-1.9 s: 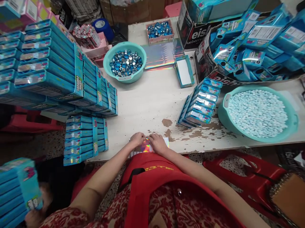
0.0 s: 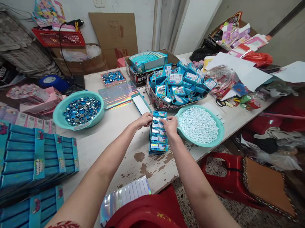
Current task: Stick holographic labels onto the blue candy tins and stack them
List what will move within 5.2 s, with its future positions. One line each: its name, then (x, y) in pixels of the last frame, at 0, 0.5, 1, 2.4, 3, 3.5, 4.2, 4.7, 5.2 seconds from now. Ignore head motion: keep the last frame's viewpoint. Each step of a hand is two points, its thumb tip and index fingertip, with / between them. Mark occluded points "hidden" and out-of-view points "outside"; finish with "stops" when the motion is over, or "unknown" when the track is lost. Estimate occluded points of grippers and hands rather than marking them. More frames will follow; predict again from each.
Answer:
tray of blue candy tins: (159, 133) (159, 133) (159, 133) (159, 133) (159, 133) (151, 142) (95, 166) stops
holographic label sheet: (125, 198) (125, 198) (123, 204) (126, 193) (126, 193) (126, 193) (119, 199) (133, 196) (135, 196)
left hand: (152, 120)/(153, 118) (132, 157)/(133, 155) (113, 197)/(115, 196) (151, 113)/(153, 111) (151, 111)/(149, 109) (141, 129)/(145, 124) (108, 194)/(112, 189) (124, 188)/(126, 188) (123, 188)/(124, 187)
right hand: (162, 118)/(165, 118) (164, 132)/(168, 127) (121, 198)/(118, 193) (159, 111)/(160, 112) (162, 111)/(167, 109) unknown

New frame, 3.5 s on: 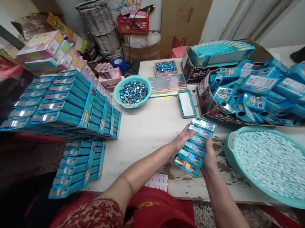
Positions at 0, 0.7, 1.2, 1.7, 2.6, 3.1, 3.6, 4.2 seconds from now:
tray of blue candy tins: (194, 147) (131, 141) stops
holographic label sheet: (155, 182) (146, 179) (153, 183) (154, 184) (159, 182) (159, 182) (159, 182) (155, 183)
holographic label: hidden hidden hidden hidden (183, 159) (188, 155) hidden hidden
left hand: (189, 130)/(192, 125) (136, 168)/(139, 166) (146, 170)/(148, 172) (145, 170)/(146, 170) (179, 157)/(181, 159) (181, 150)/(185, 148) (172, 163)/(171, 160) (140, 170)/(141, 172)

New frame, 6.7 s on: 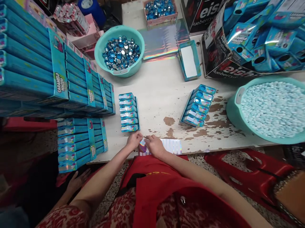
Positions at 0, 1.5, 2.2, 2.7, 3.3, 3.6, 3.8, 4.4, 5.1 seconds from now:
holographic label sheet: (159, 147) (164, 143) (156, 146) (159, 147) (159, 148) (156, 146) (156, 146) (156, 146) (162, 144)
holographic label: hidden hidden hidden hidden (145, 144) (165, 129) (188, 109) (199, 98) hidden
left hand: (141, 139)/(141, 138) (190, 102)/(193, 101) (143, 139)/(145, 136) (139, 140)/(140, 137) (143, 139)/(144, 138) (165, 130)/(163, 136) (187, 110)/(184, 110) (193, 95)/(195, 93) (167, 137)/(164, 133)
right hand: (146, 144)/(143, 142) (201, 106)/(205, 107) (168, 131)/(166, 129) (143, 145)/(140, 144) (146, 144)/(147, 144) (168, 127)/(170, 130) (192, 109)/(193, 112) (204, 99)/(209, 99) (193, 137)/(192, 136)

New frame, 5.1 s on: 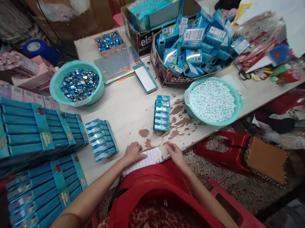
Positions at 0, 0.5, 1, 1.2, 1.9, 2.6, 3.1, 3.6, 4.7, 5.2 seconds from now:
holographic label sheet: (145, 160) (146, 174) (149, 158) (153, 163) (164, 188) (148, 160) (144, 160) (146, 161) (141, 165) (140, 163)
left hand: (145, 151)/(142, 149) (144, 190)/(144, 193) (144, 161)/(140, 154) (151, 172)/(149, 166) (152, 191)/(152, 192) (148, 153)/(150, 147) (153, 150)/(154, 152) (144, 151)/(143, 155) (129, 161)/(124, 168) (124, 159)/(120, 167)
right hand: (166, 144)/(167, 142) (168, 174)/(168, 172) (188, 181)/(185, 174) (193, 177)/(191, 165) (176, 195)/(174, 190) (157, 152)/(158, 149) (156, 150)/(157, 150) (152, 148)/(153, 146) (148, 151)/(150, 153) (146, 149)/(148, 152)

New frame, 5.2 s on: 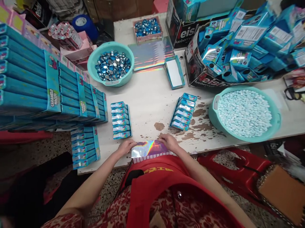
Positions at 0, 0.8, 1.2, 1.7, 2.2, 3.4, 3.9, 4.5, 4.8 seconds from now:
holographic label sheet: (150, 150) (155, 148) stops
left hand: (137, 142)/(132, 148) (158, 145)/(157, 140) (166, 139)/(166, 143) (166, 138)/(165, 143) (165, 137)/(165, 140) (180, 97)/(183, 95) (179, 99)/(175, 101) (163, 142)/(160, 138) (164, 139)/(164, 142)
right hand: (159, 140)/(160, 143) (169, 138)/(171, 142) (173, 136)/(172, 141) (170, 146)/(168, 139) (174, 144)/(175, 146) (188, 100)/(187, 102) (189, 100)/(195, 100) (182, 128)/(180, 126) (174, 141)/(172, 137)

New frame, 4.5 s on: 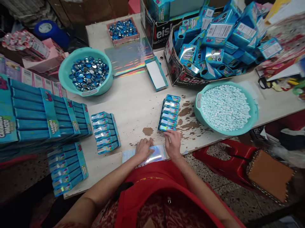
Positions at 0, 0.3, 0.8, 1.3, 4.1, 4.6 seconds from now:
tray of blue candy tins: (105, 133) (105, 133) (105, 133) (105, 133) (110, 149) (94, 172)
tray of blue candy tins: (170, 113) (170, 113) (170, 113) (170, 113) (95, 154) (73, 175)
left hand: (153, 148)/(150, 145) (154, 146)/(154, 148) (153, 145)/(153, 147) (163, 147)/(163, 150) (83, 142)/(93, 138) (69, 165)/(71, 160)
right hand: (168, 134)/(166, 132) (163, 147)/(161, 143) (158, 151)/(156, 149) (166, 144)/(167, 146) unknown

